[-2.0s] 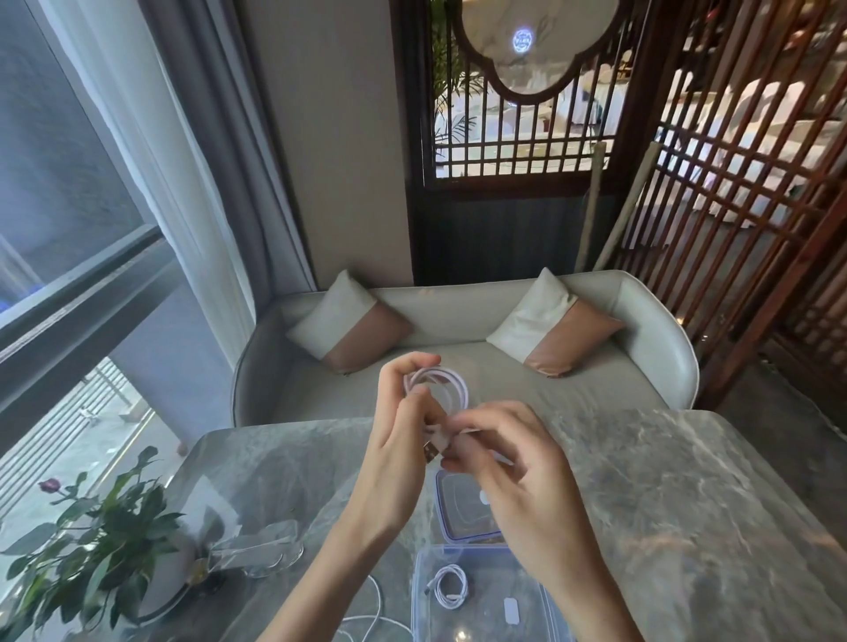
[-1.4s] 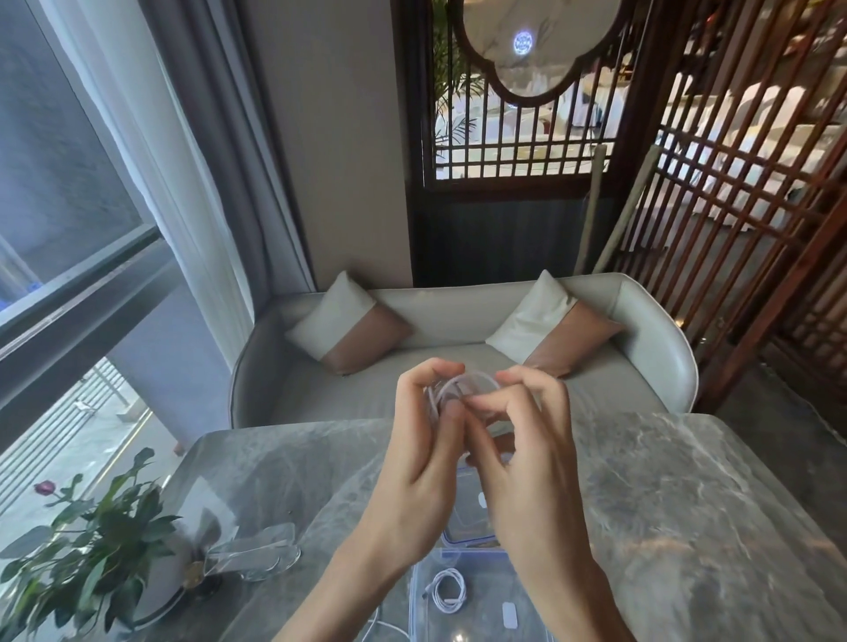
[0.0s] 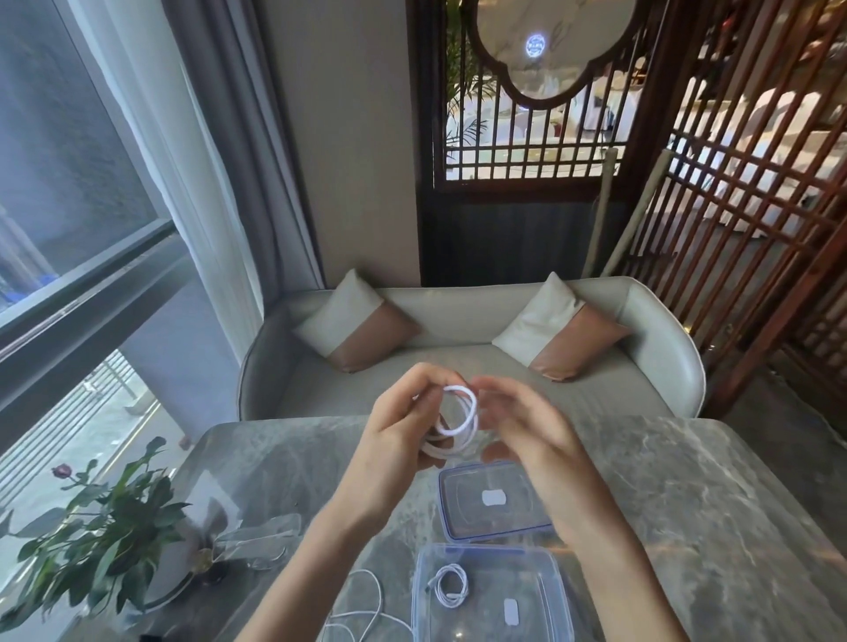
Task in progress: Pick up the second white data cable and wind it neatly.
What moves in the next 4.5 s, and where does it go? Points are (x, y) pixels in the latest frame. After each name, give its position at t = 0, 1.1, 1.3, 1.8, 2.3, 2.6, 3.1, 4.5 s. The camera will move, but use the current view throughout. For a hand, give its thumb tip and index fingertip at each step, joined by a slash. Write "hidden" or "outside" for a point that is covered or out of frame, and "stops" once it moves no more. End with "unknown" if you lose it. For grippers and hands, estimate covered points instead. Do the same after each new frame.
white data cable: (450, 420) (459, 436) (470, 436) (451, 431) (456, 431) (458, 444) (446, 462) (456, 542)
left hand: (444, 390)/(467, 405) (449, 436)/(474, 391) (473, 430)/(482, 407) (444, 403)/(454, 402) (443, 428)/(441, 384) (446, 435)/(443, 446) (436, 434)/(451, 447) (438, 508)/(454, 530)
right hand: (481, 405)/(469, 389) (485, 423)/(469, 413) (481, 435)/(485, 405) (467, 433)/(463, 404) (464, 433)/(463, 414) (461, 447)/(460, 418) (461, 458)/(455, 446) (472, 545)/(471, 543)

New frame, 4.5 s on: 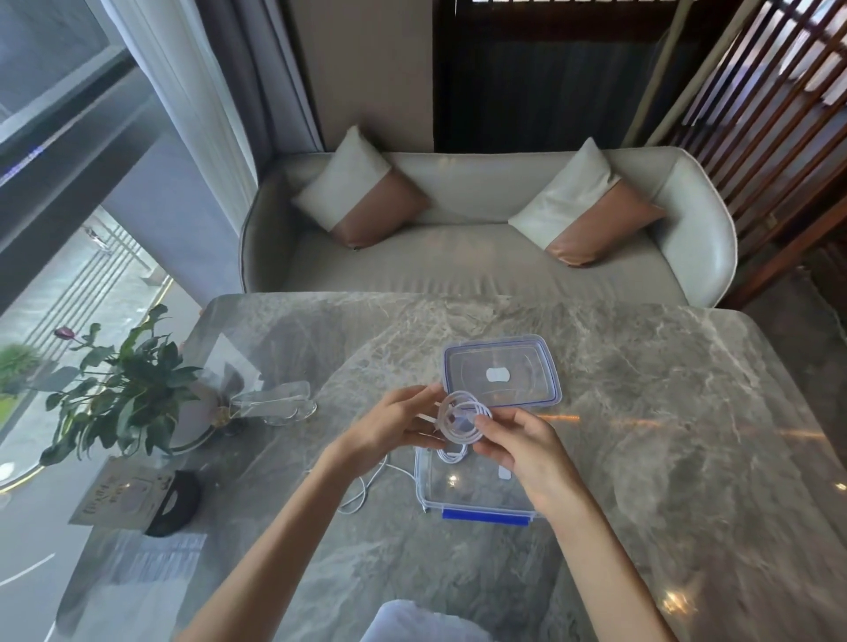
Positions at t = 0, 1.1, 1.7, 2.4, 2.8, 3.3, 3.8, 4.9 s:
white data cable: (462, 417) (476, 405) (472, 386) (507, 385) (494, 392) (484, 403) (486, 408) (468, 396)
left hand: (445, 385)/(461, 406) (464, 411)/(462, 353) (452, 352)/(461, 324) (514, 385)/(516, 362) (494, 397)/(494, 375) (486, 406)/(475, 384) (489, 414)/(477, 388) (481, 392)/(466, 378)
right hand: (477, 420)/(477, 418) (486, 409)/(489, 414) (481, 397)/(485, 395) (516, 379)/(518, 383) (512, 396)/(513, 389) (491, 403)/(482, 394) (493, 408)/(486, 412) (479, 372)/(467, 344)

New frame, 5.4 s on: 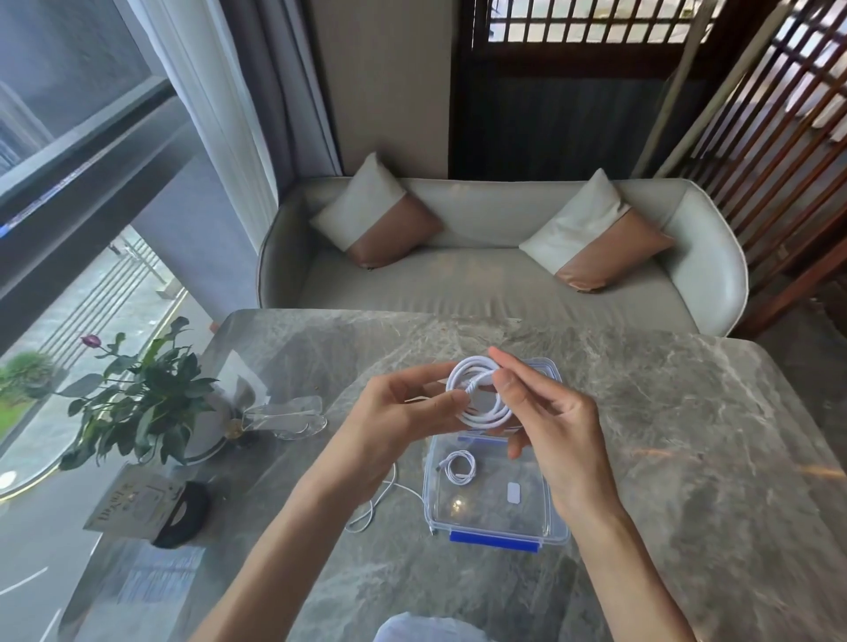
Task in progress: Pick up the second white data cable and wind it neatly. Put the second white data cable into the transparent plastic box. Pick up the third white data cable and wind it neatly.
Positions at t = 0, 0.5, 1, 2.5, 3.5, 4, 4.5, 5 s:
white data cable: (479, 392) (489, 404) (489, 406) (475, 445) (490, 468) stops
white data cable: (377, 498) (377, 498) (377, 498) (377, 498) (377, 498) (377, 498) (377, 498) (280, 423)
left hand: (470, 395)/(484, 370) (479, 403)/(460, 399) (484, 405)/(470, 392) (456, 443)/(466, 449) (428, 480)/(424, 460) (429, 479)/(424, 459) (399, 472)/(400, 467) (324, 488)/(327, 480)
right hand: (501, 374)/(494, 348) (490, 388)/(487, 377) (493, 391)/(496, 387) (492, 436)/(486, 430) (492, 470)/(494, 476) (505, 472)/(500, 474) (513, 459)/(505, 458) (346, 491)/(346, 473)

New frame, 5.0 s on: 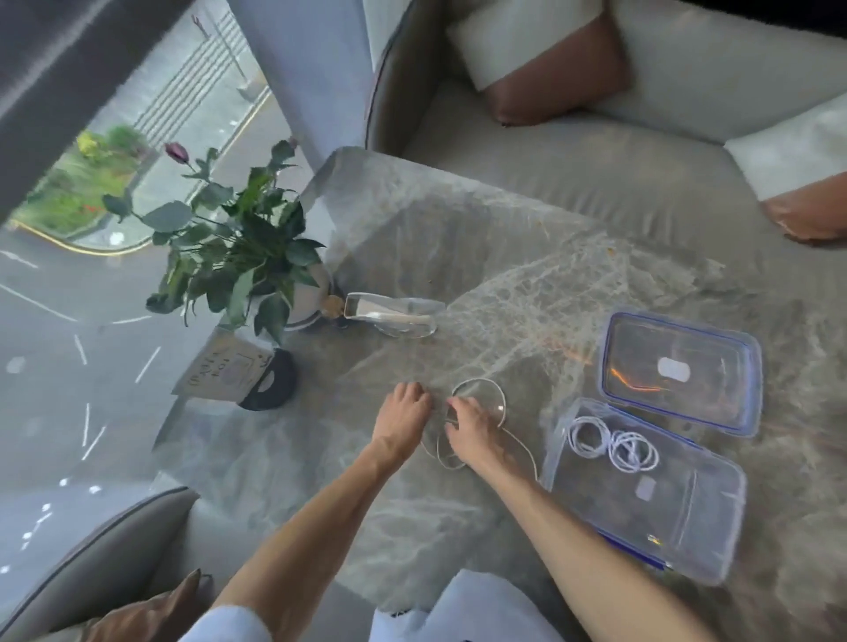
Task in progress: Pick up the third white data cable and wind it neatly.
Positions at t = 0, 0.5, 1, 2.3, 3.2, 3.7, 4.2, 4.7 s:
white data cable: (474, 421) (444, 429) (559, 585) outside outside outside hidden hidden
left hand: (425, 408)/(427, 397) (412, 426)/(422, 415) outside unknown
right hand: (450, 422)/(450, 398) (448, 435)/(438, 424) outside/(625, 627) unknown

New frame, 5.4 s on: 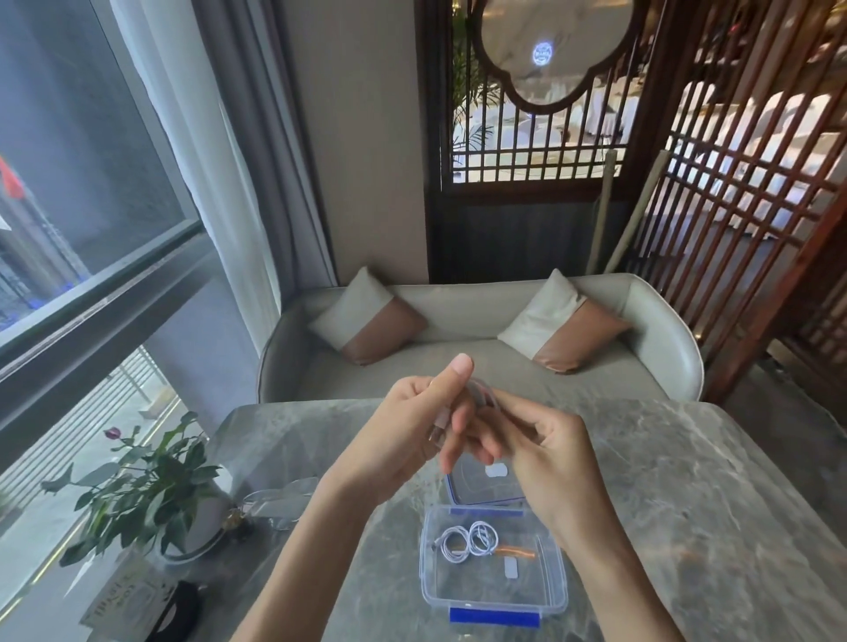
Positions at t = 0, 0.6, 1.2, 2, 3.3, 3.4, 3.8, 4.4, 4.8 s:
white data cable: (466, 404) (456, 405) (435, 404) (426, 366) (471, 381) (456, 389) (455, 385) (435, 383) (433, 378)
left hand: (469, 360)/(450, 438) (464, 383)/(443, 406) (428, 406)/(443, 385) (400, 336)/(411, 343) (449, 359)/(454, 368) (442, 362)/(445, 374) (417, 384)/(414, 381) (427, 385)/(440, 362) (400, 383)/(423, 359)
right hand: (478, 404)/(453, 402) (474, 401)/(450, 390) (435, 379)/(434, 398) (433, 339)/(418, 333) (482, 348)/(476, 358) (463, 370)/(458, 360) (470, 373)/(463, 361) (453, 376)/(451, 357) (449, 365)/(444, 349)

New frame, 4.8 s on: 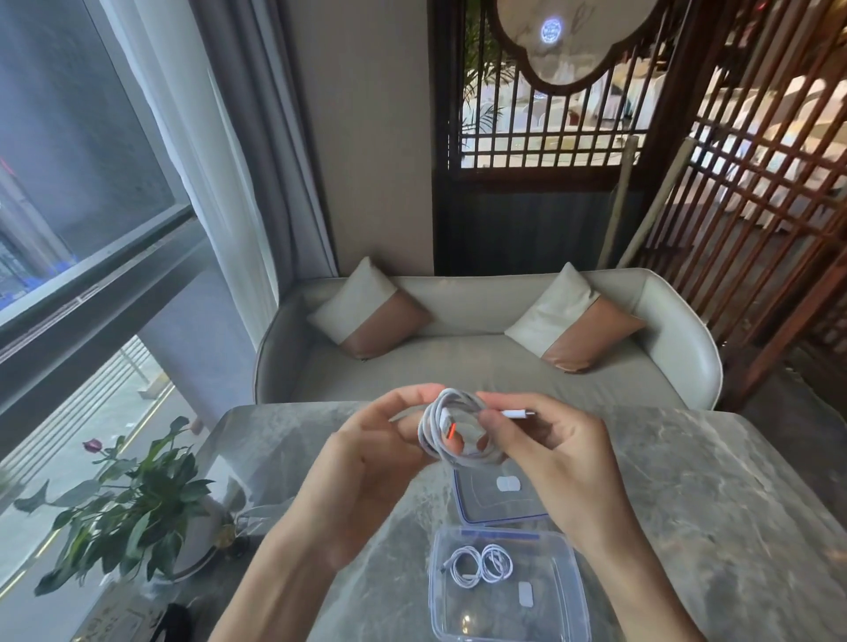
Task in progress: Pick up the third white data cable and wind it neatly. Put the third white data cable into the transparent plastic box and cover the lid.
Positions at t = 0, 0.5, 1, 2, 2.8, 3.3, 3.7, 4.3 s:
white data cable: (463, 428) (456, 445) (511, 476) (541, 574) (529, 568) stops
clear plastic lid with blue rim: (506, 486) (506, 486) (506, 486) (506, 486) (506, 486) (510, 478) (500, 435) (499, 575)
left hand: (425, 440)/(451, 403) (446, 439)/(433, 436) (475, 476)/(475, 519) (444, 575)/(429, 542) (439, 533)/(422, 514) (469, 486)/(460, 491) (439, 411)/(455, 433) (434, 587)/(419, 551)
right hand: (485, 414)/(479, 394) (474, 438)/(465, 416) (535, 459)/(517, 446) (535, 590)/(541, 589) (557, 552)/(550, 550) (545, 476)/(560, 474) (571, 416)/(551, 433) (565, 592)/(574, 567)

